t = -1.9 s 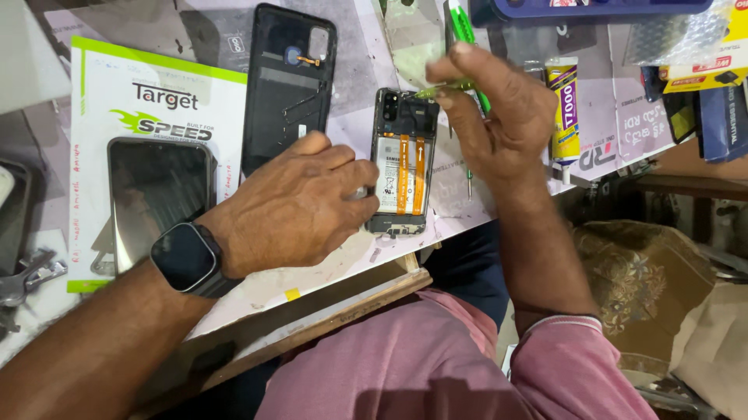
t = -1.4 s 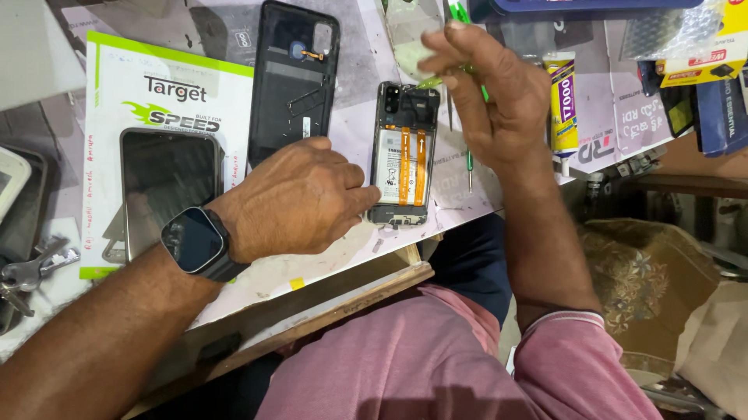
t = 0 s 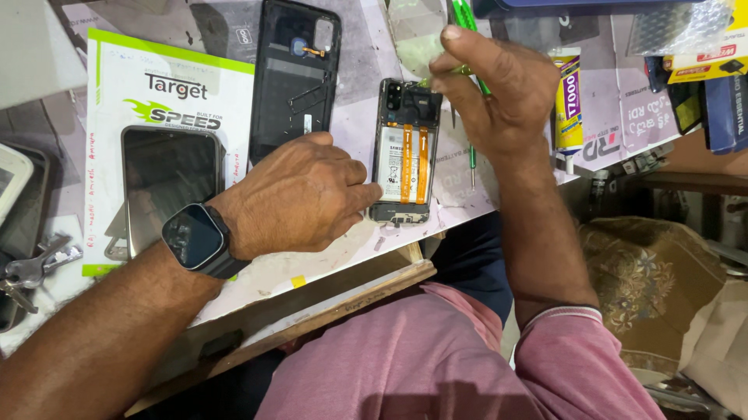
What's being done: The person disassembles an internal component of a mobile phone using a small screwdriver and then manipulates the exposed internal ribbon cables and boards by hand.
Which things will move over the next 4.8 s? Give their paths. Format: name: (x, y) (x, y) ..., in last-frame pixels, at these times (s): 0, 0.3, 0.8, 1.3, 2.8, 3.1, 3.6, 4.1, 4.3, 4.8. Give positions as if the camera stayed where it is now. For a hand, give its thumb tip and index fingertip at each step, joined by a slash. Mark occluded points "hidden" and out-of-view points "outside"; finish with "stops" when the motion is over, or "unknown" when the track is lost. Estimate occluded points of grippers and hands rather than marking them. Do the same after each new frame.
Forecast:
lime-green precision screwdriver: (453, 73) (454, 67) (453, 67) (447, 69) (309, 102) (360, 100) (407, 96) (422, 98) (424, 102) (417, 110)
left hand: (358, 215)/(366, 197) (358, 215)/(368, 195) (358, 215)/(366, 198) (354, 219)/(363, 202) (222, 43)/(221, 98) (278, 94)/(286, 95) (320, 131)/(328, 117) (326, 137)/(326, 133) (330, 147)/(320, 143) (337, 147)/(316, 141)
right hand: (435, 70)/(451, 35) (441, 57)/(458, 18) (444, 61)/(465, 16) (437, 60)/(455, 18) (302, 95)/(299, 52) (361, 90)/(377, 36) (417, 92)/(464, 40) (432, 93)/(484, 42) (434, 102)/(484, 51) (424, 106)/(471, 58)

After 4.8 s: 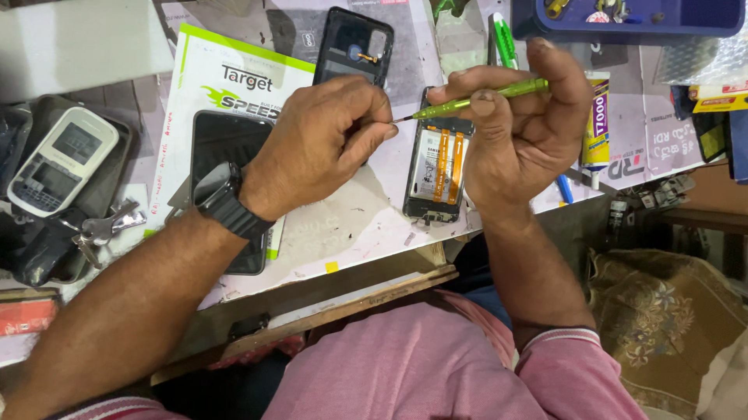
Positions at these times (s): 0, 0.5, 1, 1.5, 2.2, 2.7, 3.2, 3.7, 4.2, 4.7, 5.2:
lime-green precision screwdriver: (477, 100) (474, 101) (530, 97) (550, 87) (543, 83) (537, 81) (528, 83) (525, 83) (523, 82) (525, 81) (529, 78)
left hand: (394, 132)/(377, 124) (391, 128)/(375, 122) (399, 188)/(418, 153) (402, 200)/(421, 174) stops
right hand: (484, 98)/(534, 56) (475, 98)/(529, 59) (537, 96)/(592, 58) (549, 85)/(598, 55) (536, 82)/(581, 48) (527, 78)/(570, 42) (517, 78)/(547, 40) (513, 78)/(544, 39) (518, 74)/(542, 37) (515, 78)/(542, 42) (520, 78)/(549, 37)

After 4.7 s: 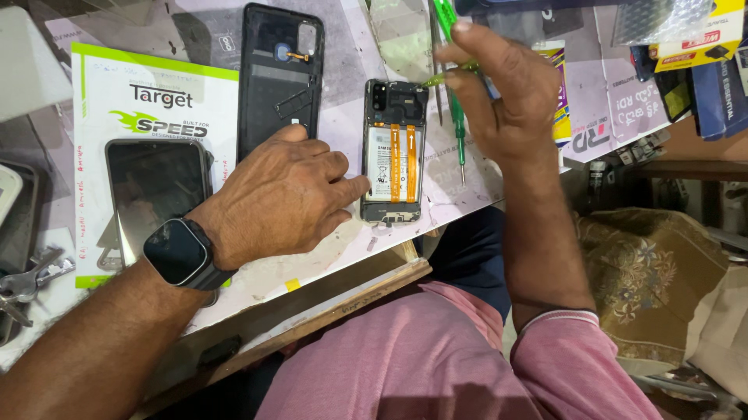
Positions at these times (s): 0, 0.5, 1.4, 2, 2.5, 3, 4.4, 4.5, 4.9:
lime-green precision screwdriver: (452, 73) (456, 68) (457, 73) (451, 67) (438, 70) (316, 105) (369, 91) (370, 91) (385, 96)
left hand: (345, 217)/(360, 184) (343, 217)/(359, 185) (345, 216)/(360, 185) (344, 219)/(360, 186) (256, 103)/(253, 93) (209, 87)/(199, 69) (299, 140)/(294, 132) (295, 139)/(293, 136) (303, 144)/(295, 143)
right hand: (443, 69)/(460, 30) (449, 68)/(469, 21) (445, 65)/(463, 25) (450, 57)/(465, 21) (421, 70)/(464, 10) (304, 105)/(304, 59) (354, 86)/(393, 22) (355, 86)/(393, 26) (372, 88)/(419, 31)

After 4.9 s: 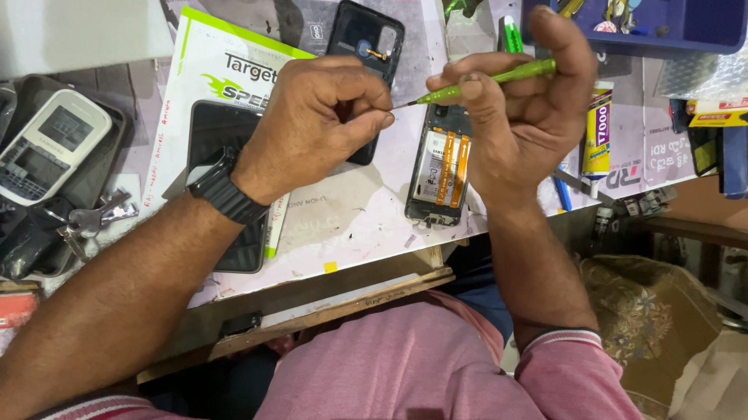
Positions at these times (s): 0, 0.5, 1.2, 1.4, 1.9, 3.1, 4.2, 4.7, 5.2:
lime-green precision screwdriver: (484, 83) (483, 86) (519, 198) (511, 221) (482, 205) (475, 190) stops
left hand: (389, 117)/(384, 114) (390, 120)/(382, 118) (393, 180)/(402, 174) (394, 195)/(408, 192) (394, 211)/(418, 204) (385, 227)/(432, 202) (387, 235)/(432, 202) (386, 237)/(432, 201) (386, 230)/(427, 202)
right hand: (472, 75)/(534, 29) (471, 79)/(535, 35) (515, 186)/(571, 162) (503, 215)/(550, 197) (477, 206)/(516, 182) (463, 196)/(484, 167) (467, 198)/(483, 170) (465, 196)/(483, 167) (474, 188)/(489, 162)

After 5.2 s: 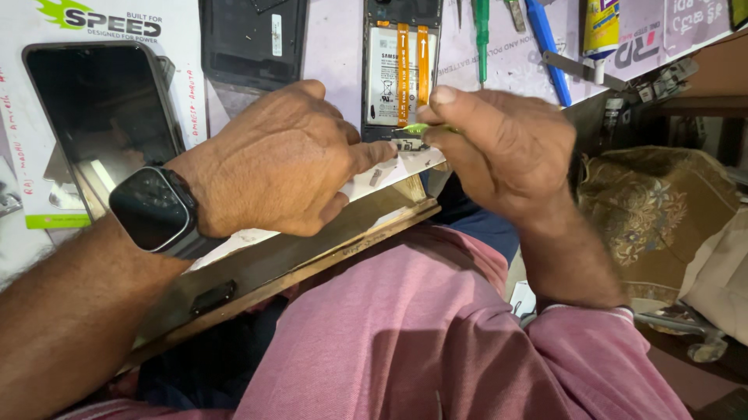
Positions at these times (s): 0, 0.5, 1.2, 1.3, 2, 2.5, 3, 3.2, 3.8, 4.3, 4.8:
lime-green precision screwdriver: (428, 128) (425, 131) (426, 131) (425, 130) (438, 131) (435, 128) (429, 131) (432, 129) (437, 130) (440, 128) (463, 124)
left hand: (339, 189)/(385, 143) (338, 195)/(386, 144) (338, 200)/(384, 148) (340, 201)/(388, 146) (338, 197)/(386, 149) (336, 198)/(383, 149) (335, 193)/(385, 147) (339, 195)/(385, 147) (336, 195)/(388, 145) (338, 200)/(391, 146) (341, 206)/(389, 150)
right hand: (434, 122)/(443, 87) (427, 130)/(435, 98) (416, 138)/(435, 97) (417, 138)/(436, 97) (427, 131)/(445, 93) (418, 126)/(439, 87) (413, 137)/(432, 100) (417, 136)/(438, 89) (427, 121)/(449, 84) (427, 135)/(451, 89) (442, 126)/(489, 74)

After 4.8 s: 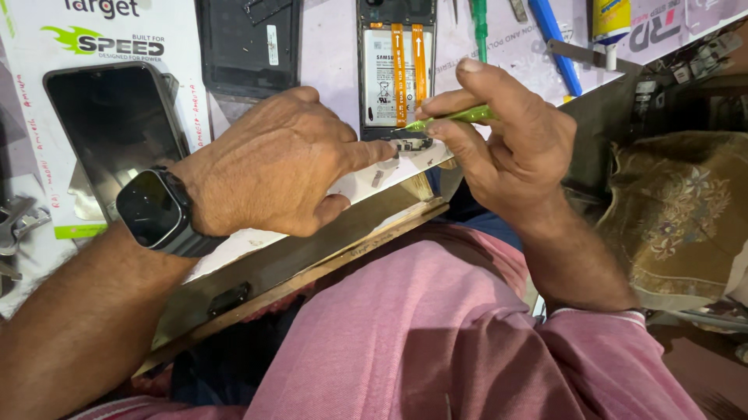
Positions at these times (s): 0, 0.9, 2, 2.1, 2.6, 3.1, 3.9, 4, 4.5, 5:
lime-green precision screwdriver: (451, 118) (502, 119) (462, 144) (460, 146) (448, 161) (504, 66) (438, 65) (430, 68) (418, 63) (415, 66)
opened phone with exposed battery and orange ribbon cables: (396, 65) (396, 65) (385, 53) (383, 59) (389, 64) (400, 60) (403, 45) (403, 44) (402, 38) (398, 40)
left hand: (339, 204)/(386, 147) (364, 145)/(370, 125) (386, 144)/(374, 113) (388, 144)/(376, 118) (373, 144)/(354, 120) (430, 152)/(357, 134) (403, 133)/(346, 121) (405, 130)/(345, 119) (403, 126)/(344, 118) (401, 130)/(338, 117)
right hand: (433, 121)/(471, 66) (494, 129)/(495, 108) (453, 149)/(457, 122) (450, 152)/(453, 123) (432, 154)/(432, 127) (467, 83)/(476, 53) (446, 71)/outside (442, 76)/outside (429, 74)/outside (424, 78)/(449, 2)

